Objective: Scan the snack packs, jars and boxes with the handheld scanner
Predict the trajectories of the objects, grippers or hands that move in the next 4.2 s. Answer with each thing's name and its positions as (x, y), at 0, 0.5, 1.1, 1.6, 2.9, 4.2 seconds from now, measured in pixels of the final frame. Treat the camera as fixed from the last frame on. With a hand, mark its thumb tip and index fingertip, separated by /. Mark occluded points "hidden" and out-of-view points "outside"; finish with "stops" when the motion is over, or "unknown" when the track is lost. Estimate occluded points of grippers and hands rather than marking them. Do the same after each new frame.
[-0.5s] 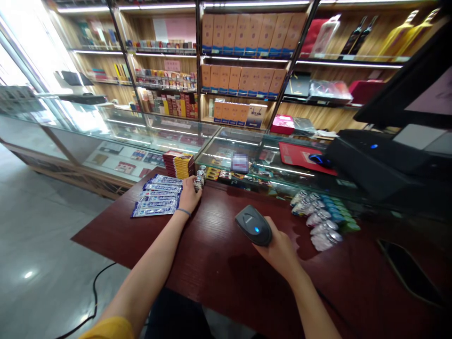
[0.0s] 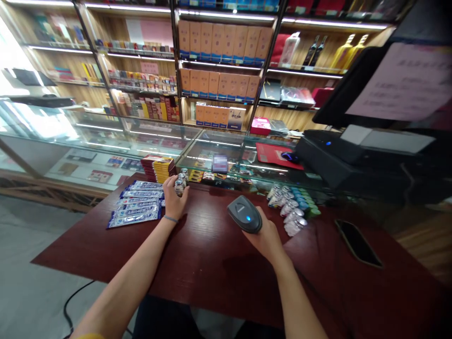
gray handheld barcode scanner: (244, 214) (315, 210) (381, 243) (336, 219) (236, 222) (247, 217)
small pink candy jar: (294, 227) (296, 224) (297, 222) (264, 206) (204, 195) (200, 180)
left hand: (188, 188)/(178, 176) (256, 207)/(247, 190) (298, 233)/(298, 216) (266, 214)/(259, 198) (200, 191)/(204, 187) (204, 185)/(199, 179)
right hand: (244, 226)/(248, 217) (302, 220)/(310, 205) (365, 253)/(370, 240) (322, 229)/(331, 216) (240, 235)/(240, 223) (247, 228)/(250, 221)

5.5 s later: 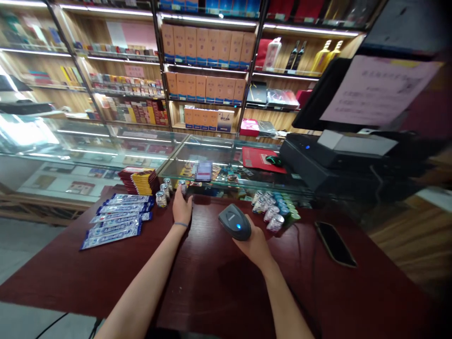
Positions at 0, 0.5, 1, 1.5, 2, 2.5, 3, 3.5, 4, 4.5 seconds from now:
gray handheld barcode scanner: (234, 221) (283, 226) (294, 234) (305, 243) (256, 224) (224, 226) (221, 234) (227, 229) (234, 228) (238, 228)
small pink candy jar: (275, 223) (275, 222) (275, 220) (262, 222) (203, 214) (190, 207) (191, 207) (178, 201) (179, 193) (179, 192)
left hand: (193, 196)/(184, 184) (251, 222)/(248, 207) (279, 234)/(279, 216) (266, 229)/(264, 216) (202, 212)/(202, 203) (187, 202)/(191, 197) (186, 202)/(190, 197) (183, 203)/(175, 194) (182, 198)/(177, 188) (183, 195)/(175, 185)
right hand: (233, 234)/(235, 224) (276, 238)/(281, 220) unknown

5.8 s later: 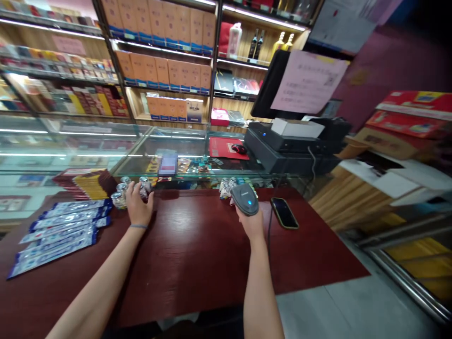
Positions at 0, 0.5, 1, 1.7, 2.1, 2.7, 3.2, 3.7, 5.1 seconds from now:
gray handheld barcode scanner: (244, 198) (267, 208) (271, 213) (222, 199) (193, 227) (194, 227) (197, 225) (199, 224) hidden
small pink candy jar: (235, 198) (235, 198) (235, 198) (166, 202) (154, 205) (151, 202) (136, 199) stops
left hand: (155, 193)/(143, 183) (228, 206)/(226, 190) (239, 205)/(238, 193) (161, 204)/(163, 192) (148, 203)/(154, 193) (146, 204)/(143, 189) (142, 204)/(134, 194) (143, 204)/(137, 194) (210, 201)/(207, 186)
right hand: (236, 206)/(240, 200) (260, 216)/(265, 204) (263, 221)/(270, 207) (216, 211)/(223, 196) (194, 239)/(195, 219) (195, 239)/(195, 226) (197, 237)/(197, 224) (198, 236)/(199, 224) unknown

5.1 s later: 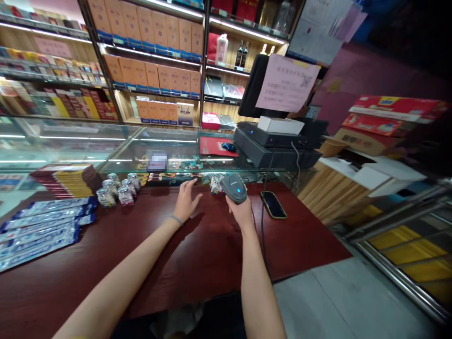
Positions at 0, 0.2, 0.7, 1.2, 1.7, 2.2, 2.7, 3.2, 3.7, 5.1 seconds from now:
gray handheld barcode scanner: hidden hidden (251, 186) (233, 189) (181, 222) (180, 223) (182, 220) (186, 217) (186, 219) (224, 189)
small yellow candy jar: (215, 187) (215, 187) (216, 187) (174, 192) (142, 202) (143, 202) (124, 195) (89, 205) (97, 206) (98, 207)
left hand: (200, 194)/(197, 179) (217, 195)/(212, 179) (219, 193)/(217, 181) (172, 194)/(165, 180) (138, 203)/(140, 193) (139, 203)/(141, 193) (123, 198)/(118, 182) (103, 207)/(89, 198) (105, 210)/(96, 201) (183, 198)/(179, 184)

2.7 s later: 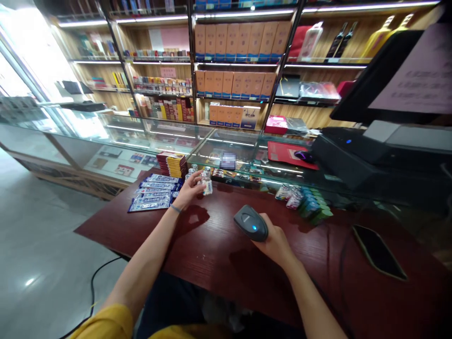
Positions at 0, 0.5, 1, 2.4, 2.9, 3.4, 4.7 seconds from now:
gray handheld barcode scanner: (251, 222) (255, 221) (254, 222) (304, 205) (356, 214) (357, 215) (242, 227)
small yellow candy jar: (206, 184) (182, 184) (185, 186) stops
small pink candy jar: (294, 201) (294, 201) (294, 201) (294, 201) (294, 201) (295, 199) (213, 196)
left hand: (206, 186)/(203, 172) (189, 188)/(182, 179) (188, 190)/(185, 182) (251, 200)/(249, 186) (295, 210)/(290, 190) (297, 207)/(300, 196) (211, 191)/(215, 188)
right hand: (252, 234)/(254, 222) (255, 233)/(256, 218) (254, 232)/(256, 220) (293, 213)/(299, 206) (336, 216)/(336, 228) (336, 216)/(335, 228) (249, 241)/(246, 218)

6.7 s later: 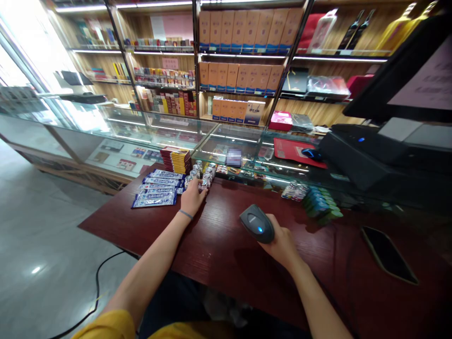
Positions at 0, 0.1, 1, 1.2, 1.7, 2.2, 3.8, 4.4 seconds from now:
gray handheld barcode scanner: (257, 223) (257, 223) (256, 223) (257, 222) (283, 210) (345, 211) hidden (255, 228)
small yellow candy jar: (287, 192) (287, 192) (287, 192) (287, 192) (287, 192) (287, 192) (229, 195) (224, 192)
left hand: (207, 190)/(204, 184) (206, 190)/(203, 184) (208, 189)/(204, 176) (208, 188)/(204, 176) (234, 197)/(237, 185) (288, 199)/(289, 183) (228, 192)/(230, 185) (223, 190)/(226, 184)
right hand: (260, 235)/(259, 219) (260, 235)/(259, 219) (259, 234)/(259, 219) (259, 233)/(260, 220) (277, 220)/(282, 208) (328, 215)/(330, 216) unknown

